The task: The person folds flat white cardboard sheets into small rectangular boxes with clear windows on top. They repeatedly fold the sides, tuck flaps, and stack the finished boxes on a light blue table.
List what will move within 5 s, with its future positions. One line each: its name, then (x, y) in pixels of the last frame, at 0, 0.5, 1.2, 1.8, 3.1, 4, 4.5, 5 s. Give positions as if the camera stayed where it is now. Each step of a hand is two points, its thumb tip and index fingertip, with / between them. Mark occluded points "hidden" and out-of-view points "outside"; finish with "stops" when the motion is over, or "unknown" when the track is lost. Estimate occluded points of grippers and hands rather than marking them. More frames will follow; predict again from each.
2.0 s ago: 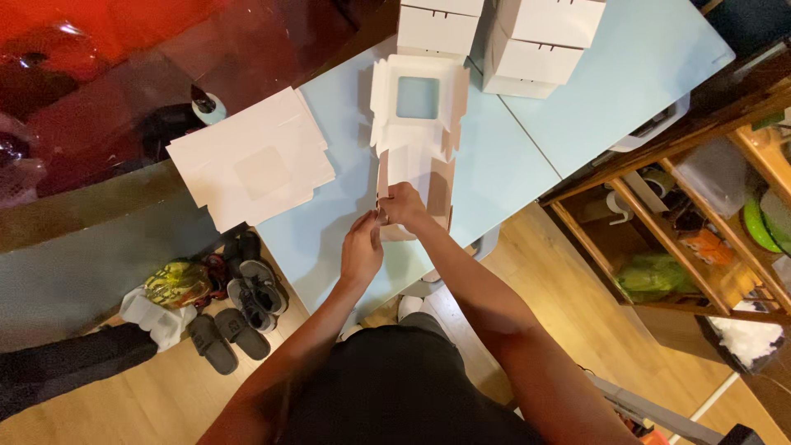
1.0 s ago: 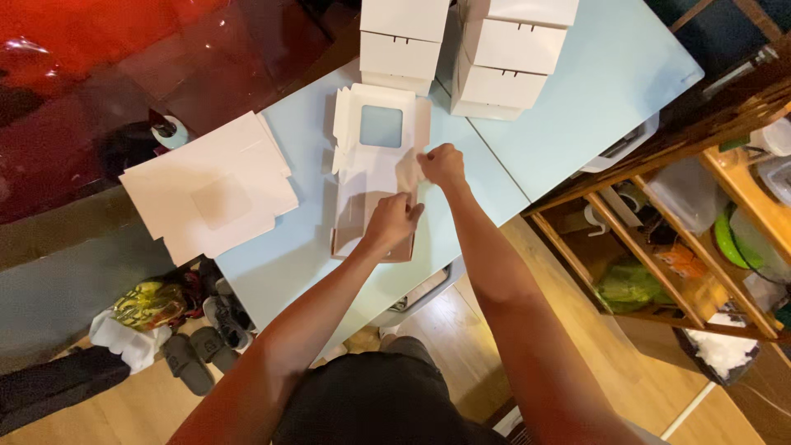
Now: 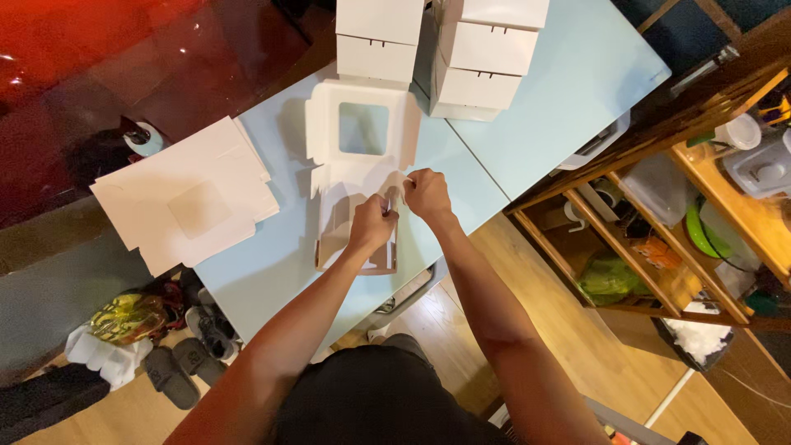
white cardboard window box: (360, 182) (359, 188) (365, 208) (362, 219) (362, 217) (363, 255) (357, 256) (344, 171)
left hand: (395, 213)/(387, 209) (395, 215)/(388, 212) (391, 210)/(393, 215) (316, 218)/(302, 214) (323, 222)/(323, 227) (327, 235)/(326, 232) (326, 239)/(325, 249) (306, 150)/(304, 173)
right hand: (410, 179)/(411, 191) (407, 185)/(409, 194) (401, 210)/(404, 212) (327, 241)/(343, 223) (317, 230)/(318, 219) (396, 228)/(396, 237) (386, 235)/(385, 244) (379, 256)/(414, 185)

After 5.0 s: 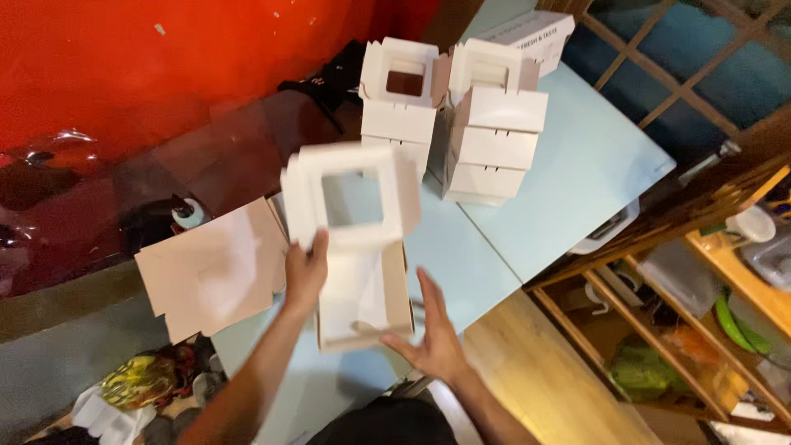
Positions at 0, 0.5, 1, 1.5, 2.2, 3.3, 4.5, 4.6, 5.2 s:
white cardboard window box: (358, 251) (429, 3) (405, 68) (408, 65) (402, 71) (395, 105) hidden hidden hidden
white cardboard window box: (216, 268) (216, 268) (216, 268) (216, 268) (216, 268) (216, 270) (362, 316) (363, 319) (368, 335)
left hand: (324, 233)/(322, 251) (368, 62)/(368, 54) (377, 120)/(369, 103) (389, 125)/(366, 105) (376, 141)/(337, 112) (230, 342)/(156, 311) (337, 221)/(339, 203) (347, 223)/(348, 208) (368, 243)/(375, 233)
right hand: (384, 340)/(420, 271) (436, 57)/(447, 45) (417, 71)/(432, 72) (424, 65)/(436, 66) (410, 90)/(428, 80) (284, 278)/(290, 264) (436, 392)/(453, 381) (437, 353)/(454, 337) (403, 249)/(407, 242)

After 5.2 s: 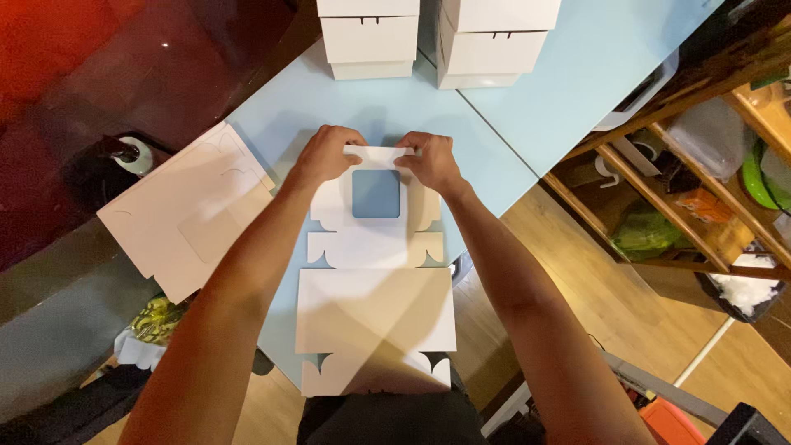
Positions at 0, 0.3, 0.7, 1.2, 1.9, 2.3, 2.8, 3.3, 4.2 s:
white cardboard window box: (376, 262) (376, 261) (377, 264) (377, 268) (373, 305) (372, 312) (385, 315) (380, 247) (388, 222)
left hand: (357, 161)/(363, 148) (366, 157)/(368, 146) (376, 158)/(375, 152) (370, 170)/(378, 156) (357, 267)/(366, 252) (356, 263)/(379, 246) (364, 279)/(401, 268) (346, 202)/(343, 165) (344, 160)/(337, 136)
right hand: (399, 162)/(403, 153) (405, 158)/(404, 151) (398, 161)/(400, 155) (405, 214)/(398, 180) (360, 284)/(365, 239) (359, 302)/(361, 264) (385, 345)/(370, 303) (376, 305)/(382, 294) (429, 159)/(439, 149)

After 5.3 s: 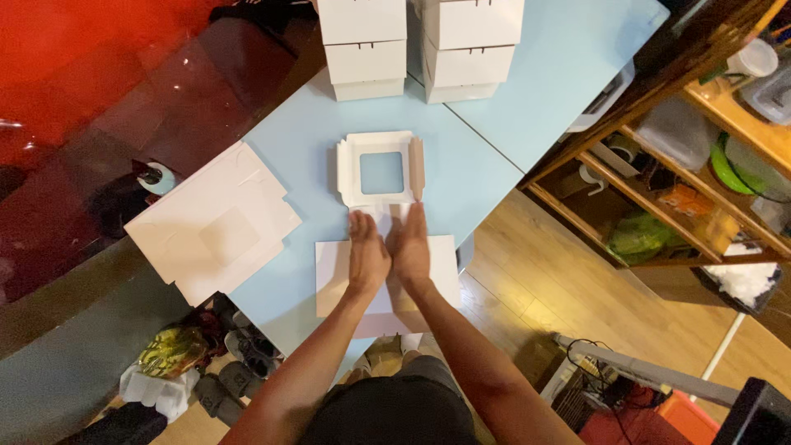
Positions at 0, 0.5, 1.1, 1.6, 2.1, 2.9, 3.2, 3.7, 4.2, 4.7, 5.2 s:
white cardboard window box: (384, 232) (385, 241) (375, 221) (369, 228) (365, 219) (359, 206) (356, 203) stops
left hand: (375, 239)/(368, 213) (339, 294)/(311, 278) (347, 298)/(340, 268) (368, 305)/(341, 271) (333, 317)/(323, 306) (329, 289)/(314, 272) (416, 237)/(409, 239) (400, 240)/(404, 236) (368, 260)/(355, 249) (328, 287)/(323, 266) (331, 285)/(330, 268)
right hand: (404, 231)/(414, 205) (440, 271)/(470, 258) (424, 290)/(427, 271) (411, 293)/(425, 259) (420, 304)/(422, 303) (418, 289)/(419, 277) (414, 287)/(408, 281) (409, 255)/(408, 259) (390, 237)/(394, 219) (329, 240)/(338, 238) (335, 254)/(339, 258)

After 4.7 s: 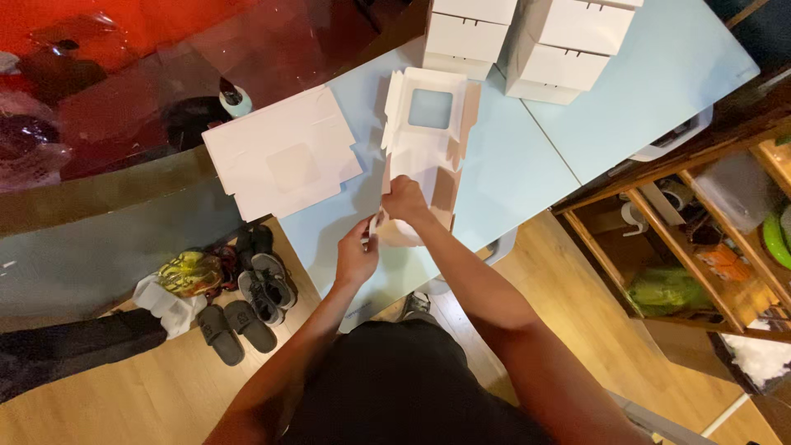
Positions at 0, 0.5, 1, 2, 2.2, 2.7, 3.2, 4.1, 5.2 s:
white cardboard window box: (423, 158) (418, 160) (417, 164) (422, 160) (422, 168) (428, 184) (426, 178) (425, 178) (421, 195)
left hand: (374, 235)/(374, 215) (377, 234)/(380, 219) (440, 209)/(431, 191) (450, 198)/(446, 204) (452, 198)/(450, 202) (411, 202)/(413, 201) (388, 153)/(379, 168) (389, 162)/(380, 171) (390, 184)/(382, 189)
right hand: (385, 193)/(392, 195) (386, 208)/(389, 213) (451, 130)/(472, 128) (466, 170)/(467, 167) (461, 180)/(466, 175) (453, 216)/(471, 204) (385, 192)/(387, 191) (389, 186)/(389, 190) (381, 195)/(383, 187)

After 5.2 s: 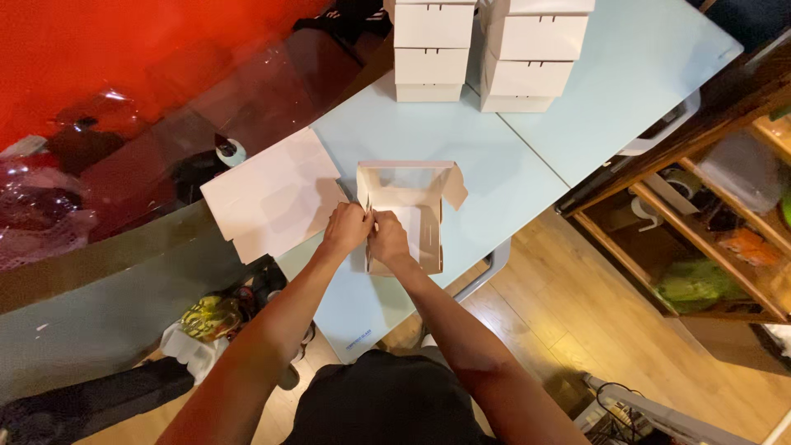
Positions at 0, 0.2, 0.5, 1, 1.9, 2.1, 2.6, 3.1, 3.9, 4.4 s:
white cardboard window box: (405, 219) (403, 226) (405, 227) (411, 250) (507, 198) (603, 114) (620, 59) (612, 61) stops
flat white cardboard box sheet: (274, 195) (274, 195) (274, 195) (274, 195) (274, 195) (274, 195) (274, 195) (277, 193) (382, 257) (402, 249)
left hand: (373, 213)/(367, 217) (369, 220)/(366, 220) (371, 213)/(364, 199) (374, 227)/(376, 235) (463, 205)/(451, 180) (474, 172)/(470, 150) (302, 231)/(297, 230) (319, 236)/(275, 206) (364, 159)/(348, 165) (417, 144)/(413, 141)
right hand: (367, 224)/(368, 215) (365, 225)/(356, 218) (428, 226)/(436, 220) (442, 228)/(443, 227) (528, 247)/(535, 239) (615, 174)/(620, 159) (633, 91)/(646, 92) (389, 184)/(382, 171) (413, 241)/(449, 213) (432, 193)/(443, 155)

